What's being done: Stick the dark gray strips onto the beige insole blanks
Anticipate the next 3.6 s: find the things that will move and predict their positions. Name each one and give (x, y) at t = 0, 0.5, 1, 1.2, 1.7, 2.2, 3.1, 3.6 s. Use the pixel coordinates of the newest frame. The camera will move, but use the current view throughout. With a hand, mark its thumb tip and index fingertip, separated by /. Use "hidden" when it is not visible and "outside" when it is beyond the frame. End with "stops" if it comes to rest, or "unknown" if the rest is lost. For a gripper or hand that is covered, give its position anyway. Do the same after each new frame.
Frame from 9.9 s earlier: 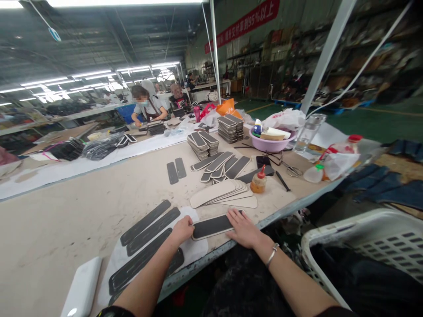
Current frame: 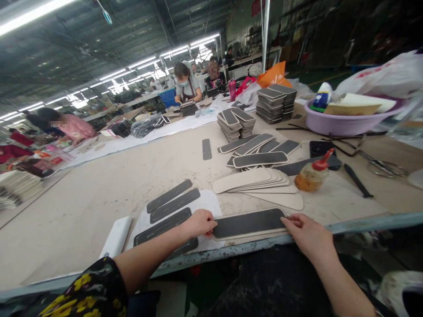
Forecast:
right hand: (284, 219)/(288, 222) (286, 218)/(288, 221) (286, 219)/(288, 221) (285, 219)/(288, 221) (283, 220)/(288, 222) (284, 219)/(288, 221) (287, 219)/(289, 219) (259, 241)/(252, 218)

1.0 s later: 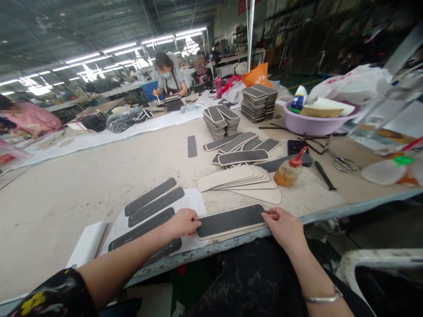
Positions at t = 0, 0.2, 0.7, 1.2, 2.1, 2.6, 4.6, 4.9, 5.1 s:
beige insole blank: (233, 233) (233, 233) (233, 233) (233, 233) (233, 233) (226, 229) (239, 229) (240, 227) (238, 222)
right hand: (265, 214)/(267, 215) (265, 214)/(267, 215) (263, 215)/(267, 216) (264, 213)/(267, 215) (266, 213)/(268, 214) (240, 237)/(234, 215) (264, 222)/(269, 205) (264, 218)/(266, 205) (263, 218)/(270, 203)

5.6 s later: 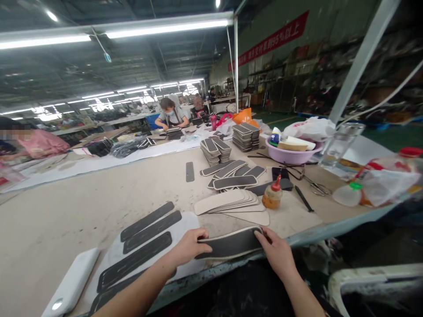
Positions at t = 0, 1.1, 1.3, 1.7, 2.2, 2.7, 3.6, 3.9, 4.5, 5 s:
beige insole blank: (229, 245) (222, 209) (231, 178) (219, 174) stops
dark gray strip: (229, 244) (221, 209) (232, 177) (219, 173) stops
beige insole blank: (220, 200) (220, 200) (220, 200) (220, 200) (221, 201) (220, 200) (218, 236) stops
dark gray strip: (190, 172) (190, 172) (190, 172) (190, 172) (190, 172) (190, 172) (190, 172) (189, 174) (185, 179) (187, 199)
left hand: (210, 249)/(207, 246) (210, 206)/(211, 206) (220, 174)/(219, 175) (215, 197)/(211, 184) (209, 216)/(209, 204) (203, 217)/(204, 219) (191, 185)/(189, 182) (191, 186)/(190, 184) (186, 190)/(186, 191) (179, 196)/(178, 199)

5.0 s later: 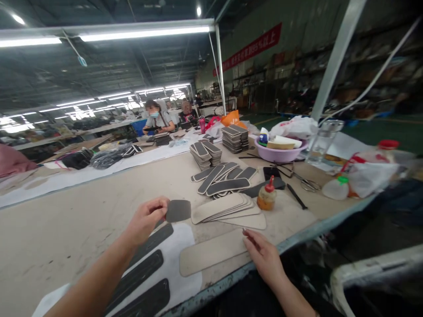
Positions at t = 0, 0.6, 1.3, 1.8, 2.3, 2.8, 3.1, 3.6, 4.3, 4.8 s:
beige insole blank: (214, 251) (208, 264) stops
dark gray strip: (177, 210) (207, 253) (215, 250) stops
left hand: (166, 211)/(165, 214) (173, 247)/(169, 250) (179, 256)/(179, 261) (181, 257)/(180, 262) (183, 261)/(180, 269) (183, 260)/(180, 266) (183, 259)/(180, 265) (180, 261)/(180, 258) stops
right hand: (246, 241)/(244, 232) (245, 246)/(241, 242) (249, 236)/(250, 236) stops

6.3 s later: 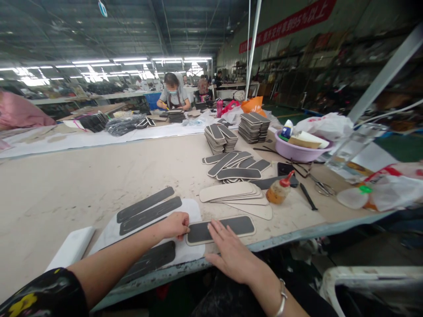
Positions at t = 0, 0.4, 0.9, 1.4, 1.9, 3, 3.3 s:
beige insole blank: (219, 232) (218, 231) (225, 231) (222, 231) (223, 229) (229, 231) (230, 230)
dark gray strip: (219, 230) (218, 229) (225, 229) (222, 229) (223, 227) (228, 230) (229, 228)
left hand: (188, 231)/(188, 229) (188, 231)/(187, 230) (225, 261)/(223, 231) (206, 279)/(204, 242) (201, 262)/(204, 241) (200, 251)/(201, 229) (208, 236)/(207, 235)
right hand: (211, 255)/(211, 225) (239, 244)/(238, 222) (240, 244)/(240, 222) (241, 243)/(240, 222) (214, 259)/(212, 231) (255, 231)/(259, 213) (259, 226)/(264, 211)

